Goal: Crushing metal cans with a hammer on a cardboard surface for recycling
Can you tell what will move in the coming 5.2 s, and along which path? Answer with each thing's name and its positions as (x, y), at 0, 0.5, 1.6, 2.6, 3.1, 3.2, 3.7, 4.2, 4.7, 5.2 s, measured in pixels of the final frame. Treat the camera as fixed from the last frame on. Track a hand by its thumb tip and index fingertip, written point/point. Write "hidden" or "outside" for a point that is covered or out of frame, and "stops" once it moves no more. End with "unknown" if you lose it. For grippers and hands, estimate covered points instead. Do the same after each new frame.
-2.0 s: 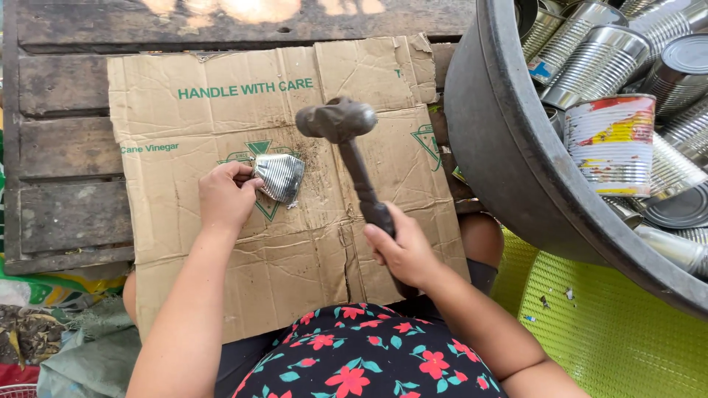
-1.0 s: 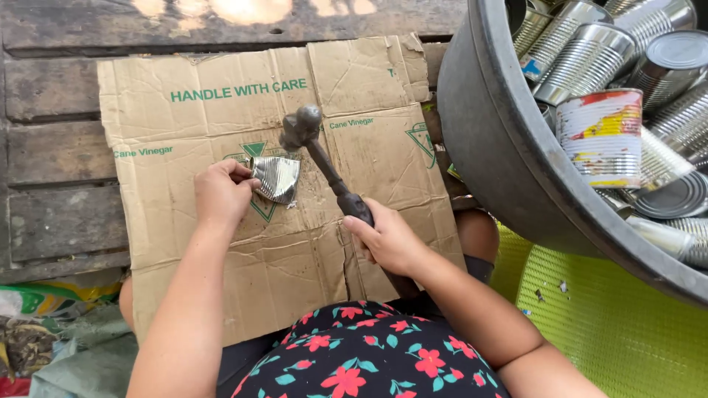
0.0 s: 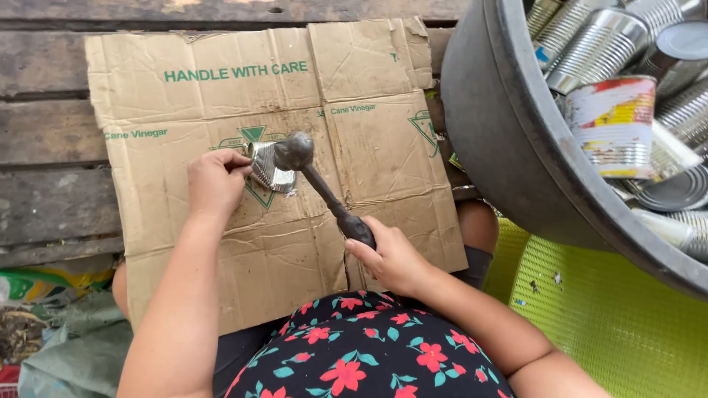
ball-peen hammer: (338, 210) (341, 214) (347, 199) (358, 174) (350, 203) (341, 210) (339, 211) (336, 224) (338, 220) (348, 191)
dented silver tin can: (272, 167) (273, 167) (283, 159) (285, 158) (286, 166) (283, 162) (284, 161) (290, 157) (287, 162) (284, 163)
left hand: (249, 171)/(251, 163) (245, 171)/(251, 164) (265, 159)/(269, 144) (263, 159)/(266, 148) (264, 160)/(268, 150) (265, 159)/(268, 149) (261, 158)/(269, 146) (263, 162)/(268, 148) (259, 160)/(267, 151) (259, 158)/(267, 151)
right hand: (349, 246)/(353, 247) (354, 248)/(359, 247) (352, 233)/(361, 235) (358, 207)/(363, 210) (356, 235)/(365, 235) (347, 238)/(358, 231) (347, 238)/(358, 242) (347, 254)/(355, 243) (347, 250)/(356, 241) (349, 218)/(362, 220)

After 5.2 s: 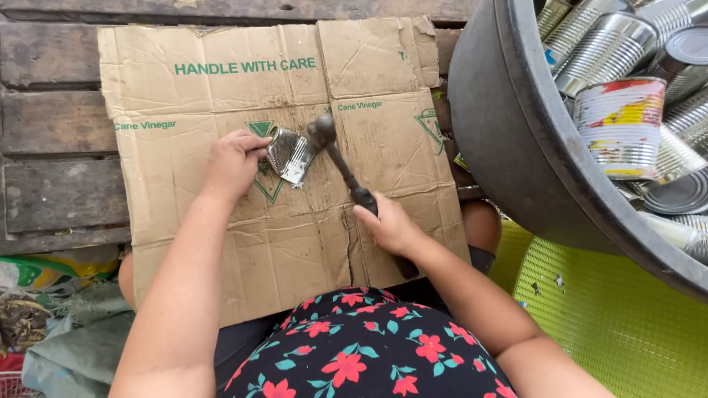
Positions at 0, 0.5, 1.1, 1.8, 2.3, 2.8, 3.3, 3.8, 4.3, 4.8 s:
ball-peen hammer: (353, 185) (351, 182) (354, 178) (353, 178) (356, 170) (336, 183) (346, 197) (365, 205) (364, 199) (354, 206)
dented silver tin can: (290, 156) (290, 156) (295, 161) (291, 171) (284, 167) (290, 168) (286, 170) (285, 164) stops
left hand: (265, 150)/(273, 143) (276, 147)/(269, 145) (281, 150)/(267, 165) (288, 200)/(271, 164) (285, 190)/(259, 157) (283, 195)/(264, 162) (278, 194)/(259, 164) stops
right hand: (353, 211)/(366, 214) (354, 208)/(361, 215) (355, 212)/(361, 212) (355, 209)/(362, 209) (358, 204)/(360, 203) (347, 220)/(351, 214) (358, 231)/(361, 232) (379, 241)/(382, 240) (377, 234)/(379, 236) (369, 241)/(373, 240)

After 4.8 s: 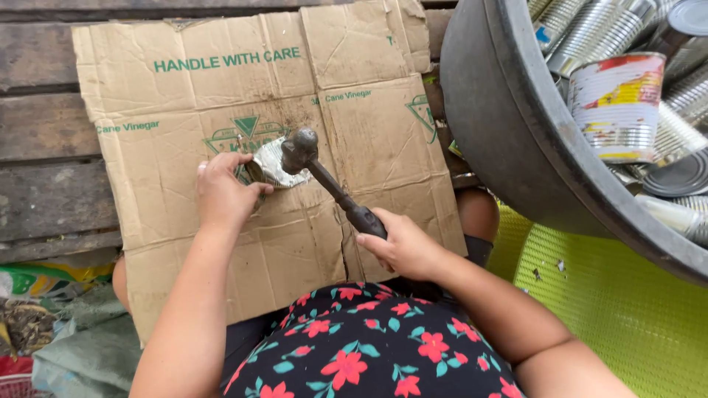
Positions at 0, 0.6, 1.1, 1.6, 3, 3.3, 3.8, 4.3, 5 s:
ball-peen hammer: (347, 205) (347, 204) (362, 168) (361, 169) (357, 164) (336, 182) (328, 181) (338, 193) (339, 201)
dented silver tin can: (277, 164) (277, 160) (281, 150) (296, 164) (283, 158) (290, 163) (284, 163) (280, 159) (273, 156)
left hand: (269, 190)/(251, 161) (276, 190)/(256, 158) (276, 180)/(268, 142) (286, 191)/(278, 156) (285, 180)/(261, 150) (284, 180)/(265, 152) (279, 183)/(259, 155) stops
right hand: (363, 240)/(367, 239) (353, 235)/(358, 236) (365, 202)/(374, 191) (365, 198)/(375, 192) (365, 206)/(370, 201) (348, 219)/(354, 205) (338, 214)/(348, 214) (352, 227)/(355, 225) (354, 236)/(358, 234)

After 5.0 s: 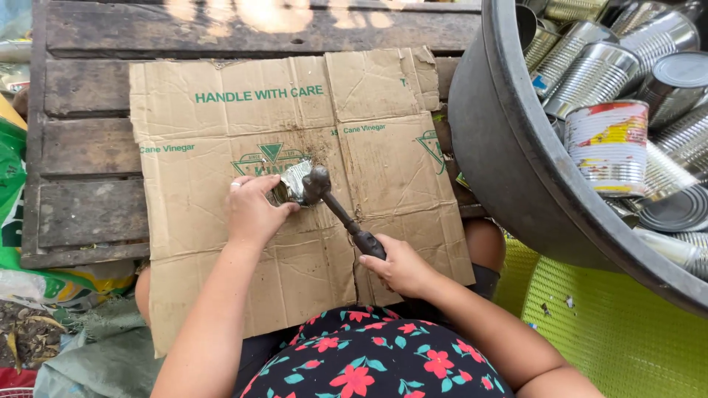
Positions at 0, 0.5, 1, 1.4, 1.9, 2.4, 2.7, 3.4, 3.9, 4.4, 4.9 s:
ball-peen hammer: (353, 228) (364, 237) (359, 214) (359, 199) (351, 204) (358, 193) (347, 212) (359, 226) (359, 228) (384, 215) (372, 220)
dented silver tin can: (293, 184) (301, 190) (306, 194) (307, 191) stops
left hand: (295, 209)/(279, 178) (291, 210)/(283, 183) (294, 213)/(287, 184) (295, 211)/(287, 181) (294, 210)/(285, 182) (292, 210)/(282, 184) (293, 210)/(281, 184) (289, 210)/(279, 184) (288, 208)/(282, 181) (286, 181)/(291, 169) (286, 181)/(286, 174)
right hand: (366, 262)/(370, 261) (373, 268)/(377, 258) (365, 247)/(372, 241) (371, 240)/(374, 234) (361, 238)/(369, 239) (368, 223)/(369, 225) (354, 243)/(361, 244) (371, 262)/(376, 256) (371, 262)/(373, 259) (394, 252)/(393, 246) (382, 258)/(385, 253)

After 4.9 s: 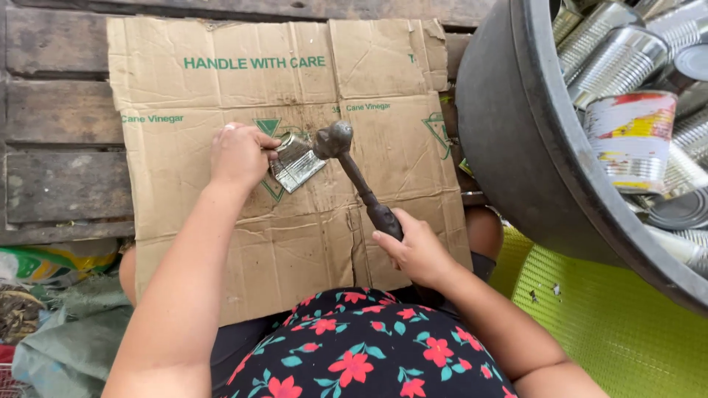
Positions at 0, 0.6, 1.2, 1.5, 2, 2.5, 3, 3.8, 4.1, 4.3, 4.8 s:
ball-peen hammer: (368, 198) (360, 207) (350, 209) (349, 222) (378, 170) (382, 174) (378, 175) (343, 197) (355, 176) (340, 187) (349, 212)
dented silver tin can: (295, 161) (291, 162) (289, 159) (290, 160) (288, 162) (276, 171) (284, 167) (294, 168) stops
left hand: (276, 153)/(277, 145) (269, 158)/(272, 149) (269, 154)/(273, 146) (272, 156)/(275, 148) (265, 159)/(266, 151) (253, 200)/(263, 157) (275, 159)/(254, 154) (275, 181)/(270, 156) (276, 181)/(268, 155) (276, 181)/(269, 158) (271, 182)/(267, 157)
right hand: (377, 237)/(380, 232) (368, 241)/(375, 236) (360, 242)/(364, 234) (359, 256)/(362, 241) (378, 203)/(382, 204) (380, 201)/(384, 203) (376, 199)/(383, 201) (343, 222)/(351, 224) (354, 206)/(364, 218) (343, 212)/(351, 218) (355, 236)/(365, 244)

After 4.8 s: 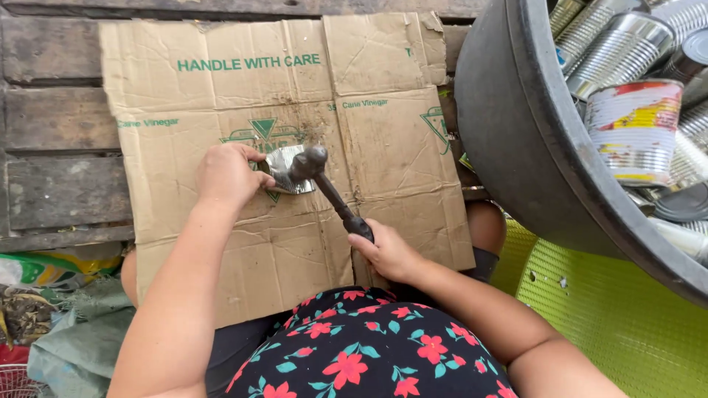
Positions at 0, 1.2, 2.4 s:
ball-peen hammer: (345, 213) (369, 177) (329, 154)
dented silver tin can: (288, 169) (290, 164) (249, 212)
left hand: (268, 184)/(263, 159) (282, 190)/(265, 155) (256, 243)/(220, 209)
right hand: (352, 237)/(363, 244) (376, 205)/(388, 195) (279, 226)/(274, 193)

